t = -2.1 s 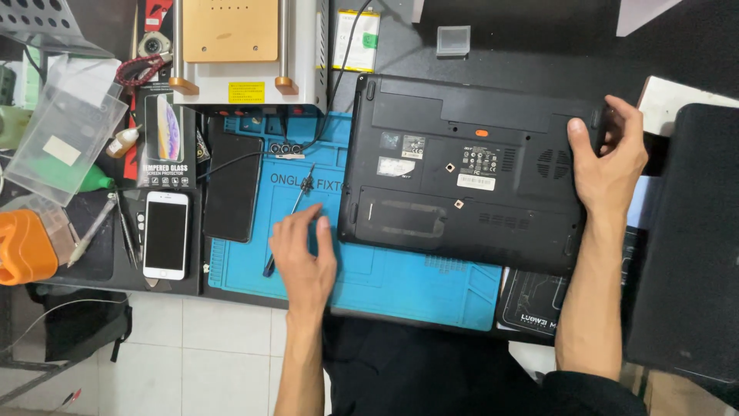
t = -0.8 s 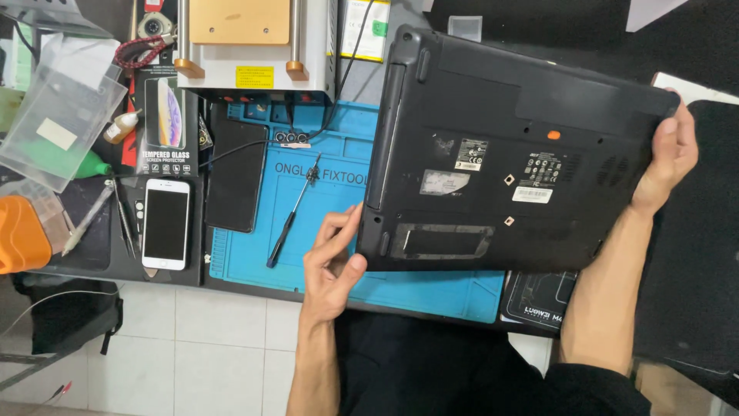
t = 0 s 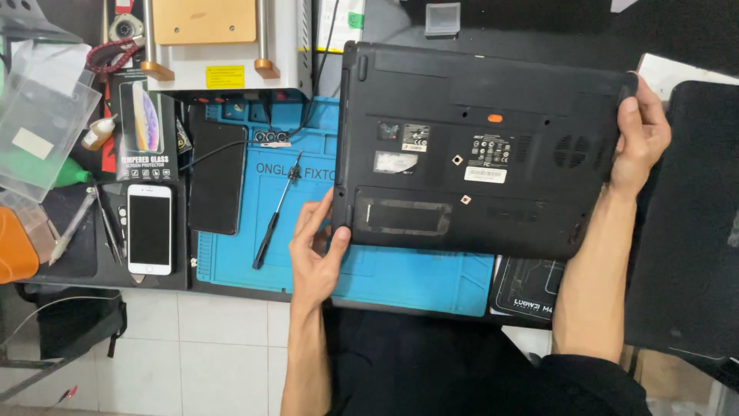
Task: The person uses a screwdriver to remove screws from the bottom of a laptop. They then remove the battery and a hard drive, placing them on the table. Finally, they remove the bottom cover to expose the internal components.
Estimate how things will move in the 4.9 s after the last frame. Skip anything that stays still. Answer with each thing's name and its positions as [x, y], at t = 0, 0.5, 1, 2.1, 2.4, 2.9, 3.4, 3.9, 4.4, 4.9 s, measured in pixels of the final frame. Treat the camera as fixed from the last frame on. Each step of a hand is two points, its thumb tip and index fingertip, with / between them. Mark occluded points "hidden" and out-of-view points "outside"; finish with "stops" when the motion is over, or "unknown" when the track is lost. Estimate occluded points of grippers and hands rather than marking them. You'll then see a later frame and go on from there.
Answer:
left hand: [352, 227]/[335, 188] [350, 220]/[335, 187] [351, 219]/[332, 186] [349, 223]/[331, 188] [347, 224]/[327, 190] [340, 212]/[331, 188] [341, 213]/[328, 187] [340, 212]/[326, 186] [347, 216]/[329, 186] [344, 221]/[324, 185]
right hand: [626, 102]/[633, 78] [645, 116]/[647, 78] [655, 125]/[660, 82] [664, 147]/[673, 95] [659, 155]/[672, 94] [661, 140]/[658, 78] [658, 144]/[664, 76] [651, 136]/[653, 79] [649, 140]/[661, 89] [667, 165]/[701, 93]

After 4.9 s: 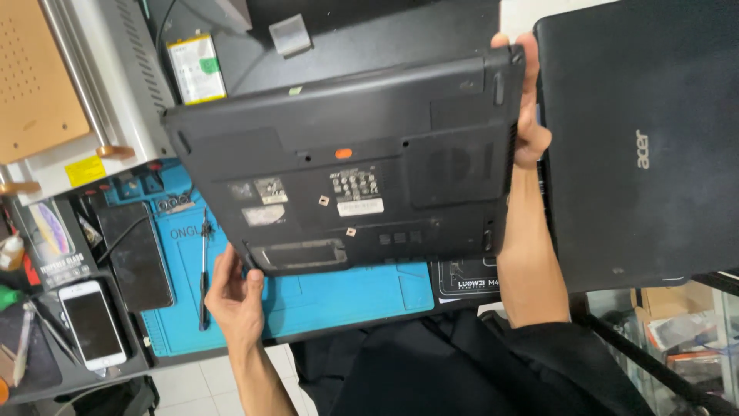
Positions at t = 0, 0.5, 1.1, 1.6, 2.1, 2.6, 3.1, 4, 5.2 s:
black-handled screwdriver: [204, 270] [204, 270] [204, 270] [204, 270] [204, 270] [204, 270] [204, 270] [204, 270] [120, 174]
left hand: [261, 269]/[233, 240] [259, 266]/[232, 237] [257, 270]/[229, 241] [261, 272]/[234, 242] [261, 281]/[232, 250] [262, 292]/[235, 256] [266, 282]/[239, 249] [239, 262]/[232, 263] [72, 197]/[67, 196]
right hand: [523, 122]/[525, 40] [521, 141]/[535, 55] [517, 116]/[522, 36] [519, 90]/[525, 12] [521, 114]/[541, 29] [523, 77]/[526, 24] [436, 93]/[438, 48] [442, 82]/[463, 66] [378, 151]/[386, 74]

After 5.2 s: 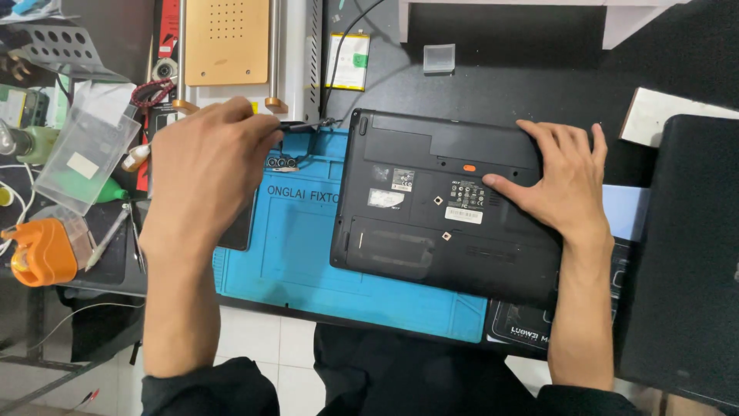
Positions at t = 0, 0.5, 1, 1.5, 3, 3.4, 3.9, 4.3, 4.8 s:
black-handled screwdriver: [286, 125] [308, 107] [324, 95] hidden [351, 100] [350, 101] [325, 87] [295, 126] [296, 122]
left hand: [275, 130]/[268, 128] [305, 106]/[296, 111] [299, 98]/[323, 91] [335, 67]/[340, 73] [329, 71]/[324, 79] [324, 77]/[321, 84] [295, 82]/[297, 80] [277, 128]/[265, 135] [289, 125]/[277, 125]
right hand: [487, 188]/[523, 128] [484, 185]/[522, 128] [484, 186]/[522, 128] [484, 184]/[520, 126] [486, 184]/[521, 127] [487, 181]/[523, 126] [495, 176]/[515, 134] [496, 173]/[509, 140] [497, 174]/[508, 141]

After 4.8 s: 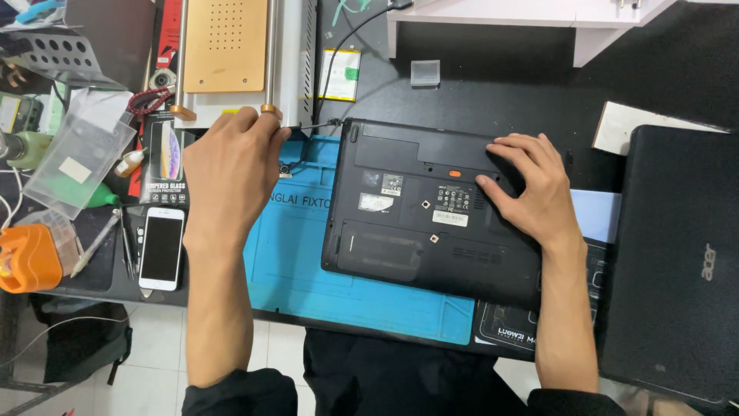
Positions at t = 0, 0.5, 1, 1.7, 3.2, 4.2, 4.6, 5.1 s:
black-handled screwdriver: [291, 128] [302, 121] [335, 109] [340, 109] [420, 182] [261, 233] [264, 226] [264, 226]
left hand: [285, 129]/[273, 129] [293, 121]/[277, 128] [309, 103]/[320, 88] [320, 85]/[331, 75] [383, 177]/[374, 178] [255, 254]/[252, 255] [309, 227]/[296, 215] [328, 213]/[326, 206]
right hand: [482, 180]/[492, 148] [483, 179]/[492, 148] [483, 178]/[493, 150] [485, 177]/[492, 152] [474, 195]/[464, 179] [490, 177]/[505, 142] [530, 157]/[543, 144] [531, 154]/[544, 147]

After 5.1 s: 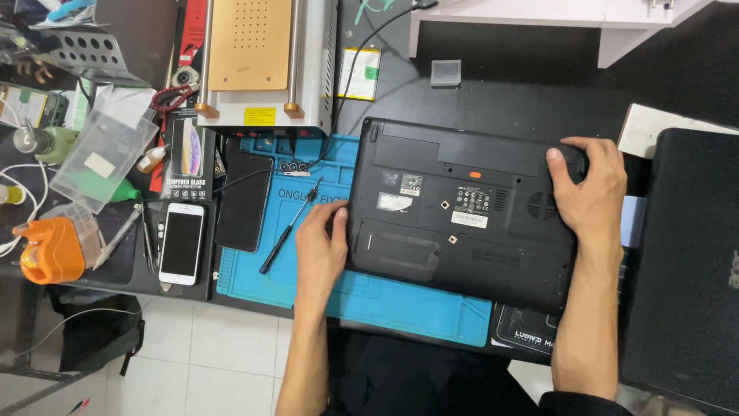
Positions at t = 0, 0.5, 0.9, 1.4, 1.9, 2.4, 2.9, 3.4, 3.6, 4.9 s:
left hand: [345, 210]/[343, 203] [347, 204]/[345, 197] [364, 187]/[352, 166] [364, 179]/[354, 161] [361, 170]/[355, 155] [363, 162]/[353, 161] [363, 160]/[355, 159] [358, 158]/[352, 159] [360, 158]/[352, 162] [342, 157]/[350, 149]
right hand: [553, 154]/[567, 147] [554, 157]/[564, 147] [555, 156]/[564, 146] [556, 155]/[565, 146] [557, 155]/[566, 144] [555, 153]/[566, 143] [384, 190]/[379, 149] [377, 176]/[369, 146] stops

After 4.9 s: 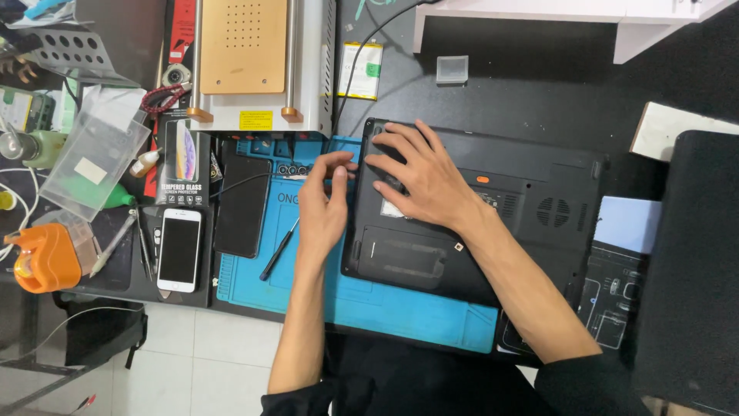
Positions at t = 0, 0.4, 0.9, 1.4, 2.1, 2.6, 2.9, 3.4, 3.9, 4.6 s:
left hand: [342, 167]/[350, 157] [345, 176]/[348, 159] [344, 175]/[347, 160] [243, 209]/[240, 201] [291, 146]/[283, 149] [289, 147]/[279, 150] [290, 149]/[277, 152] [287, 157]/[280, 152] [287, 162]/[284, 155] [292, 157]/[285, 157]

